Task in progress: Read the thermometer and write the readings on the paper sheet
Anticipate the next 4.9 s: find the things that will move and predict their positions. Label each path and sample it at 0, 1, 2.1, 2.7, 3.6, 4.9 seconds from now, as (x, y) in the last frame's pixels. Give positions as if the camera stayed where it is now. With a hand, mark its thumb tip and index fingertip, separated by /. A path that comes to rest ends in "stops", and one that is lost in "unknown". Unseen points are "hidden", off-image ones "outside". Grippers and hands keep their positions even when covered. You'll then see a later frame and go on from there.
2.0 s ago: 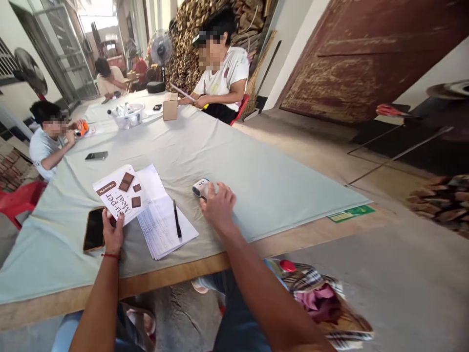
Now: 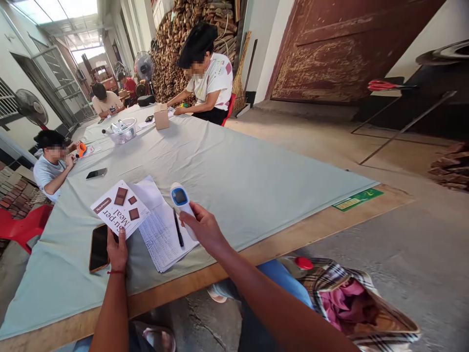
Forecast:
white Super Meal box: (119, 209) (128, 212) (137, 213) (138, 213) (138, 212) (132, 210)
black pen: (178, 228) (182, 235) (188, 239) stops
white and blue infrared thermometer: (182, 204) (217, 212) stops
left hand: (121, 228)/(117, 222) (130, 233)/(121, 225) (139, 240)/(127, 226) (139, 240)/(128, 227) (139, 240)/(127, 227) (135, 235)/(117, 225)
right hand: (178, 213)/(176, 207) (185, 223)/(183, 226) (181, 241)/(182, 244) (182, 241)/(184, 244) (183, 241)/(185, 243) (186, 224)/(177, 223)

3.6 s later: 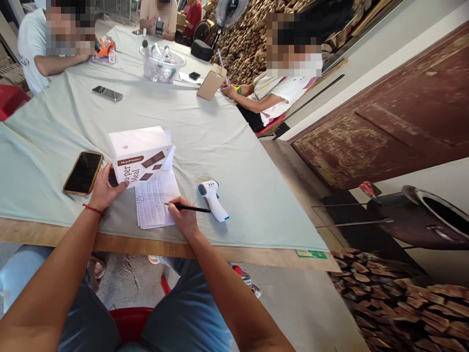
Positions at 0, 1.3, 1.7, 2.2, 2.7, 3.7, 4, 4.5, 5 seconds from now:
white Super Meal box: (140, 155) (135, 150) (129, 148) (122, 146) (118, 145) (122, 144) (126, 144) (131, 152) (139, 156)
black pen: (188, 207) (184, 205) (188, 196) (188, 196) (188, 196) (188, 196) (188, 196) (188, 196) (203, 189)
white and blue infrared thermometer: (213, 198) (213, 198) (210, 189) (166, 163) (153, 146) (191, 158) (204, 170) (212, 195) (212, 195)
left hand: (128, 183)/(120, 163) (125, 176)/(109, 155) (119, 168)/(109, 156) (115, 164)/(111, 157) (114, 165)/(112, 160) (115, 165)/(111, 159) (119, 165)/(114, 156) (123, 173)/(114, 160) (126, 179)/(115, 162)
right hand: (171, 205)/(170, 208) (180, 193)/(172, 188) (201, 194)/(207, 185) (160, 168)/(157, 175) (144, 152)/(141, 162) (177, 169)/(169, 166) (197, 181)/(201, 171) (191, 190)/(183, 182) (186, 196)/(186, 196)

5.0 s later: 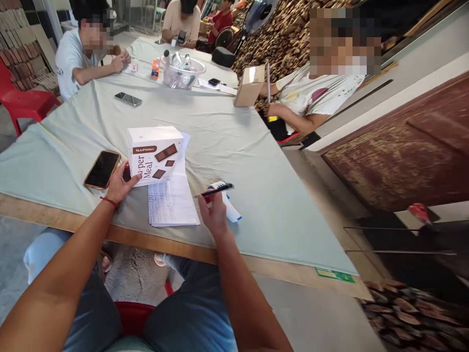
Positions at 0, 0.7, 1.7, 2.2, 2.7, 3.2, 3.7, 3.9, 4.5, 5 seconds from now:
white Super Meal box: (155, 155) (157, 156) (157, 156) (157, 156) (157, 156) (156, 156) (156, 155) (156, 155) (147, 151) (140, 146)
black pen: (215, 191) (203, 209) (202, 211) (201, 210) (202, 210) (204, 210) (204, 211) (204, 211) (191, 204) (191, 204)
white and blue infrared thermometer: (226, 200) (226, 200) (226, 200) (226, 200) (226, 200) (226, 200) (226, 200) (226, 200) (218, 191) (170, 173)
right hand: (198, 197)/(197, 198) (182, 207)/(183, 210) (184, 207)/(183, 210) (183, 207)/(183, 211) (184, 207)/(185, 210) (185, 206)/(185, 210) (186, 206)/(185, 211) (186, 206)/(185, 209) (215, 197)/(221, 187) (170, 178)/(164, 190)

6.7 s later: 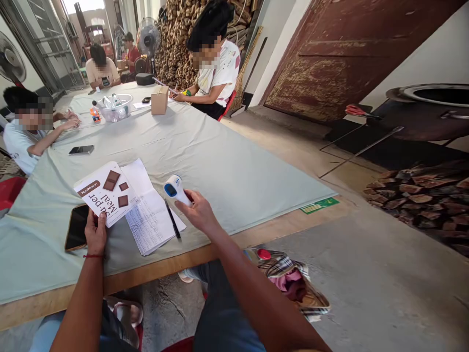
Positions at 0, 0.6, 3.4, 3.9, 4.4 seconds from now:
white Super Meal box: (106, 194) (116, 197) (125, 195) stops
black pen: (172, 219) (173, 223) (179, 220) (181, 219) (184, 219)
white and blue infrared thermometer: (177, 191) (197, 201) stops
left hand: (103, 212)/(101, 207) (111, 218)/(103, 208) (119, 221)/(108, 210) stops
right hand: (175, 201)/(177, 192) (174, 213)/(168, 217) (169, 226)/(171, 228) (170, 224)/(173, 227) (171, 221)/(172, 224)

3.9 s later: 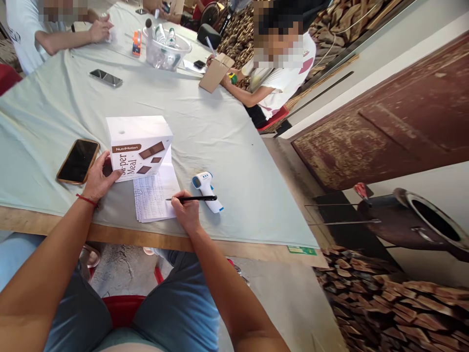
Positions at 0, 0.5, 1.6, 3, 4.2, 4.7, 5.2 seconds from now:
white Super Meal box: (138, 147) (138, 146) (122, 139) (122, 135) hidden hidden (135, 145)
black pen: (193, 198) (196, 201) (175, 189) (175, 189) (176, 191) (192, 202) (189, 203)
white and blue infrared thermometer: (207, 191) (207, 191) (149, 169) (227, 174) (207, 194) stops
left hand: (123, 171)/(113, 153) (123, 169)/(115, 152) (111, 156)/(106, 148) (112, 153)/(109, 148) unknown
right hand: (174, 198)/(174, 202) (176, 196)/(175, 199) (145, 172)/(145, 185) (217, 179)/(202, 184) (176, 194)/(174, 195) (171, 201)/(172, 202) (169, 202)/(170, 204)

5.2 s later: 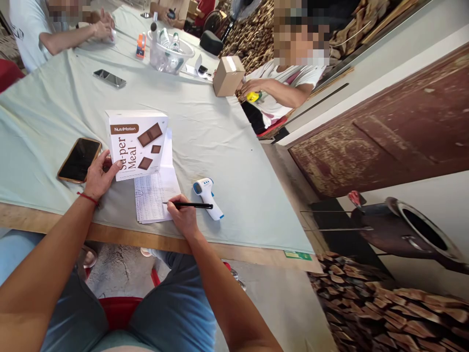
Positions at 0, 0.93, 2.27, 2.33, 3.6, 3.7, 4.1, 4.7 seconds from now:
white Super Meal box: (137, 145) (136, 144) (136, 143) (136, 143) (128, 143) (129, 143) (123, 141) (123, 140)
white and blue infrared thermometer: (207, 197) (207, 197) (207, 197) (207, 197) (197, 179) (193, 175) (158, 142) (156, 144)
right hand: (169, 203)/(170, 205) (171, 203)/(172, 206) (174, 202)/(174, 205) (174, 202)/(174, 205) (193, 189)/(194, 192) unknown

